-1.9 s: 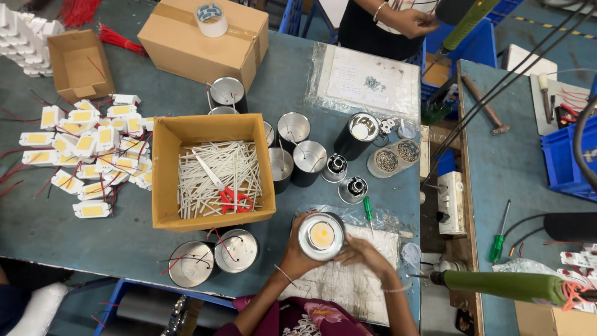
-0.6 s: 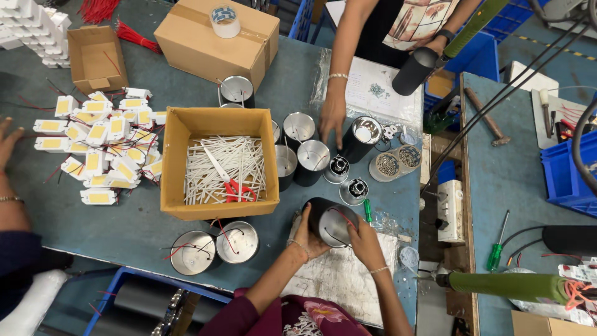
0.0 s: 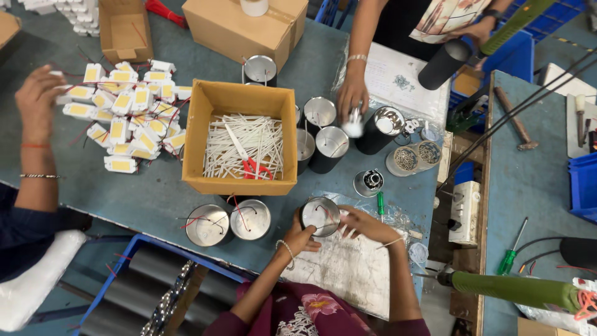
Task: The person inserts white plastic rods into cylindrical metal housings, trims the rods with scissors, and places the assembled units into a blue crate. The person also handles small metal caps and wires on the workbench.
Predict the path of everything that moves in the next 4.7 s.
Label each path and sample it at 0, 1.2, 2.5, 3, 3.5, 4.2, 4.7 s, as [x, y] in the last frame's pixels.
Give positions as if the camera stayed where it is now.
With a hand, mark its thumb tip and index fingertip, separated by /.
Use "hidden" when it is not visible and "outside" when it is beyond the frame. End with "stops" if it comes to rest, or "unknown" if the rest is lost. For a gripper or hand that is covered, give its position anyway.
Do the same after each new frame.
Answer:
black cylindrical metal housing: [320, 217] [303, 233] [288, 252] stops
black cylindrical metal housing: [381, 130] [363, 248] [319, 284] stops
thin white plastic rod: hidden hidden hidden [249, 106] [299, 228] [363, 239] [331, 228]
thin white plastic rod: hidden hidden hidden [247, 108] [294, 231] [281, 233] [286, 229]
left hand: [314, 228]/[300, 207] [289, 238]/[285, 222] [258, 122]/[260, 121] [246, 117]/[242, 118] [292, 235]/[292, 234] [302, 252]/[306, 244] [296, 235]/[298, 228]
right hand: [342, 217]/[341, 205] [377, 250]/[362, 239] [390, 254]/[394, 244] [373, 244]/[376, 232] [297, 248]/[293, 245] [344, 252]/[338, 246] [308, 232]/[307, 223]

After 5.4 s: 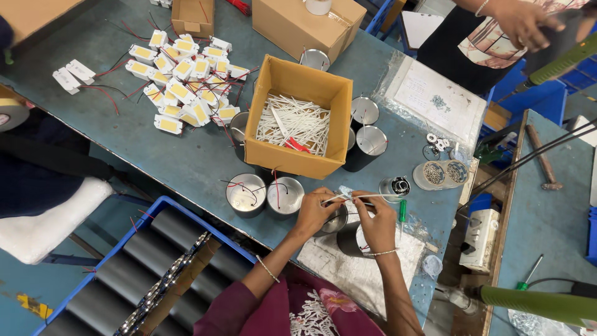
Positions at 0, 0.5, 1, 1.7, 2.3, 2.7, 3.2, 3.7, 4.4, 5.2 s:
thin white plastic rod: [368, 196] [361, 203] [353, 200] [325, 199] stops
thin white plastic rod: [331, 199] [327, 199] [333, 204] [302, 210] [376, 209] [403, 214] [396, 212] [383, 212] [338, 211] hidden
left hand: [342, 204]/[344, 198] [328, 204]/[331, 200] [326, 212]/[339, 201] [301, 191]/[312, 202] [363, 204]/[372, 208] [349, 218]/[351, 214] [341, 218]/[342, 213] [343, 218]/[343, 213] [328, 237]/[326, 215] [307, 121]/[303, 107]
right hand: [356, 200]/[355, 194] [345, 203]/[344, 198] [343, 205]/[340, 200] [325, 213]/[326, 204] [371, 235]/[366, 232] [383, 218]/[381, 214] [371, 214]/[369, 210] [363, 216]/[362, 212] [334, 223]/[332, 221] [355, 225]/[358, 217]

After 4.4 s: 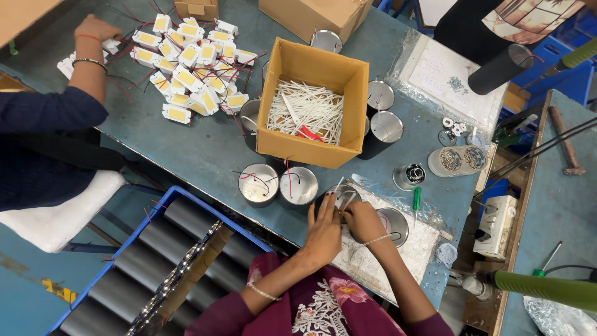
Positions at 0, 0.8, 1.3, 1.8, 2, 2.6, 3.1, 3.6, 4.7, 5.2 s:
thin white plastic rod: hidden hidden hidden [398, 163] [425, 192] [452, 235] [450, 225] [443, 211] [428, 218] hidden
thin white plastic rod: hidden hidden hidden [395, 164] [424, 190] [398, 230] [392, 207] [392, 209] [392, 209] [383, 196]
left hand: [338, 229]/[336, 207] [314, 109]/[311, 94] [310, 107]/[305, 97] [389, 169]/[389, 169] [416, 196]/[414, 196] [389, 226]/[390, 227] [397, 212]/[401, 210] [398, 215]/[402, 211] [389, 214]/[393, 207] [384, 200]/[388, 199]
right hand: [343, 214]/[341, 213] [366, 218]/[369, 209] [374, 221]/[374, 216] [402, 213]/[394, 200] [413, 215]/[406, 211] [431, 239]/[426, 234] [430, 221]/[427, 212] [426, 212]/[425, 206] [414, 219]/[412, 214] [384, 218]/[382, 217]

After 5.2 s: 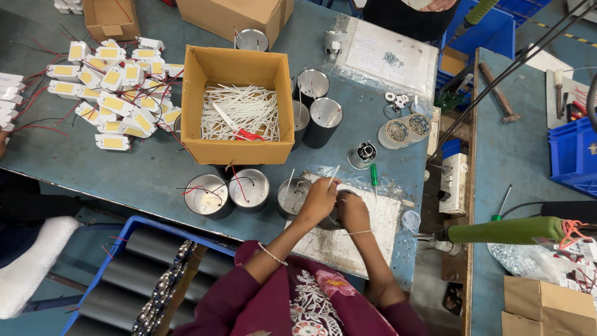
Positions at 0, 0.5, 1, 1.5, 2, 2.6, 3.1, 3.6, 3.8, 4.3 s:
thin white plastic rod: [332, 179] [355, 182] [410, 201] [404, 199] [413, 202] [400, 204] [373, 210] hidden hidden hidden
left hand: [333, 183]/[338, 182] [361, 180]/[378, 182] [357, 223]/[358, 209] [361, 209]/[368, 207] [364, 212]/[371, 204] [365, 215]/[372, 202] [353, 217]/[360, 209] [292, 223]/[291, 219] [244, 204]/[239, 204] [255, 213]/[253, 210]
right hand: [339, 200]/[338, 200] [354, 213]/[351, 206] [398, 214]/[396, 213] [391, 212]/[391, 209] [388, 209]/[392, 203] [379, 211]/[381, 207] [360, 215]/[362, 213] [340, 218]/[341, 216] [343, 215]/[338, 209] [292, 176]/[301, 168]

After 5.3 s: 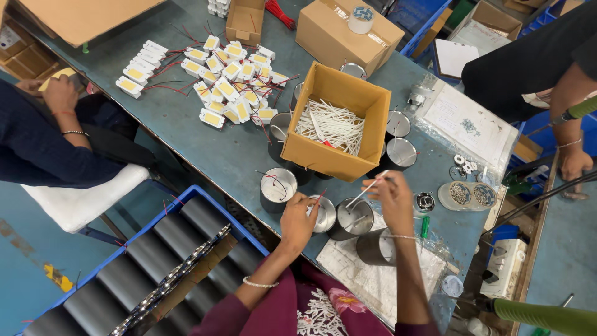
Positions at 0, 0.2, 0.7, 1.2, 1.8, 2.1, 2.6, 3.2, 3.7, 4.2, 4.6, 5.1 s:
thin white plastic rod: [368, 189] [362, 190] [343, 199] [341, 201] [333, 206] [327, 206] [326, 209] [310, 211] hidden hidden hidden hidden
left hand: [318, 205]/[316, 202] [317, 215]/[319, 208] [315, 218]/[318, 212] [315, 218]/[318, 212] [317, 219]/[320, 211] [314, 226]/[314, 216] [313, 224]/[315, 218] [299, 215]/[288, 198] [304, 206]/[303, 188] [310, 198]/[314, 192] [324, 199]/[328, 195] [321, 196]/[326, 192]
right hand: [379, 180]/[377, 180] [378, 184]/[377, 180] [356, 193]/[357, 187] [352, 196]/[353, 190] [330, 211]/[328, 206] [324, 212]/[323, 208] [322, 215]/[320, 212] [308, 225]/[311, 222] [305, 215]/[303, 208] [315, 220]/[315, 219] [360, 125]/[356, 124] [355, 114]/[355, 116]

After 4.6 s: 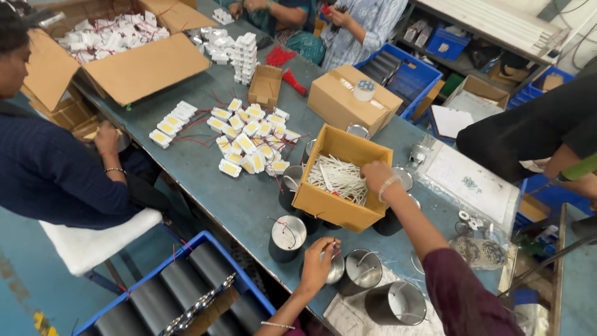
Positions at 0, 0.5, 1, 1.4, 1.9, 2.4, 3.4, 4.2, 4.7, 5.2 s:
black cylindrical metal housing: [330, 268] [330, 268] [330, 268] [330, 268] [330, 268] [330, 268] [318, 260] [329, 267] stops
thin white plastic rod: hidden hidden [373, 206] [360, 225] [353, 232] [343, 239] hidden [325, 246] stops
left hand: [333, 246]/[337, 242] [329, 243]/[335, 239] [334, 244]/[337, 240] [331, 245]/[335, 241] [333, 247]/[334, 239] [321, 253]/[319, 244] [318, 286]/[324, 278] [302, 328]/[312, 315] [309, 331]/[318, 317] [307, 318]/[316, 307]
right hand: [367, 179]/[363, 177] [361, 169]/[362, 170] [363, 227]/[359, 223] [346, 238]/[345, 232] [341, 241]/[342, 238] [335, 246]/[334, 242] [318, 257]/[321, 251] [359, 187]/[362, 179] [350, 184]/[349, 175] [359, 173]/[360, 173]

